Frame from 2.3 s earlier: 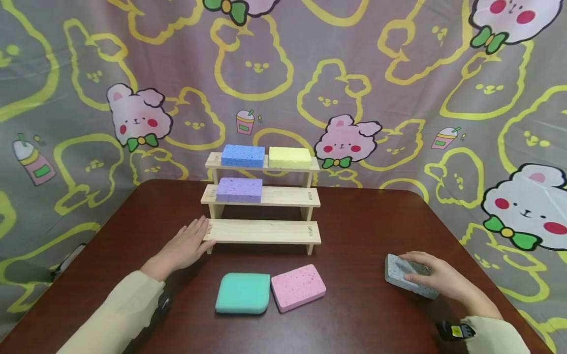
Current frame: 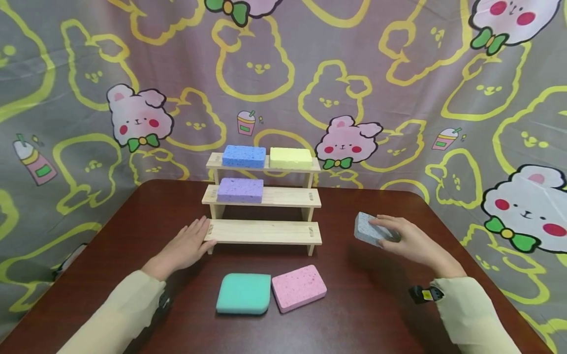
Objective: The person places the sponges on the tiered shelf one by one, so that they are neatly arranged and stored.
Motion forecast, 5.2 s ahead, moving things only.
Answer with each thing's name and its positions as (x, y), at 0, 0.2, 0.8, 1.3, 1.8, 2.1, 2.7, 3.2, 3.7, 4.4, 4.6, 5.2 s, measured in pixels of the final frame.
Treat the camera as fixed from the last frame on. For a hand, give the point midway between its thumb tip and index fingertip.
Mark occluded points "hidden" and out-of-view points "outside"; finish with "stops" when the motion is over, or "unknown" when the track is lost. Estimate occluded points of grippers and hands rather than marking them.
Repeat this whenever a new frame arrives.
gray sponge: (377, 231) (371, 227) (353, 215) (335, 207) (316, 201) (303, 199) (294, 195) (288, 192) stops
right hand: (375, 233) (369, 230) (352, 217) (334, 209) (315, 203) (301, 202) (289, 198) (282, 194) (281, 194) (281, 193) (281, 193) (287, 197)

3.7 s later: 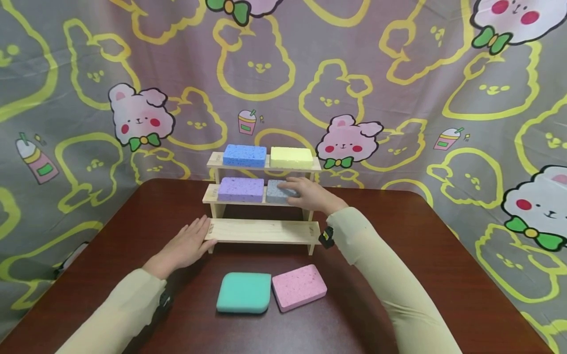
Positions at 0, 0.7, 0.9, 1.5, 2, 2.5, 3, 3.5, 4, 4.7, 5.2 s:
right hand: (282, 193) (282, 193) (282, 192) (287, 196) (289, 210) (291, 235) (294, 260) (297, 282) (301, 293) (304, 290) (308, 280)

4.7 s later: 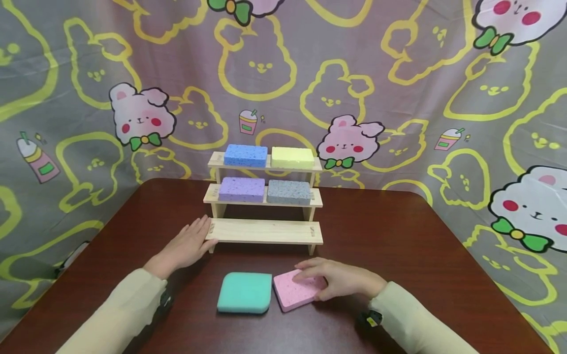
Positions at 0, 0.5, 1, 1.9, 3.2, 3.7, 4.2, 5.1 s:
pink sponge: (300, 287) (304, 278) (296, 261) (260, 238) (239, 227) stops
right hand: (305, 289) (309, 280) (301, 264) (263, 242) (240, 230) (239, 230) (239, 231) (243, 270)

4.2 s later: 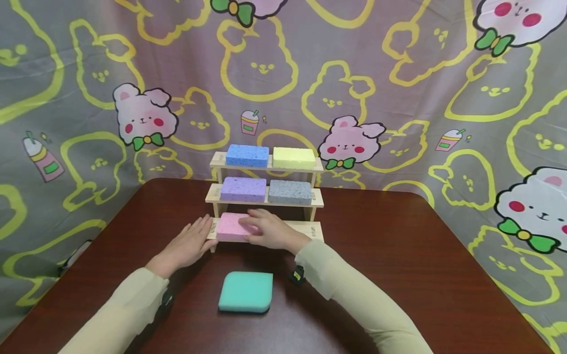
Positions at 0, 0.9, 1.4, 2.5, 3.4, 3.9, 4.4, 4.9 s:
teal sponge: (246, 292) (246, 292) (246, 292) (251, 288) (276, 245) (288, 229) stops
right hand: (241, 230) (245, 269) (247, 300) (252, 295) (280, 251) (291, 236) stops

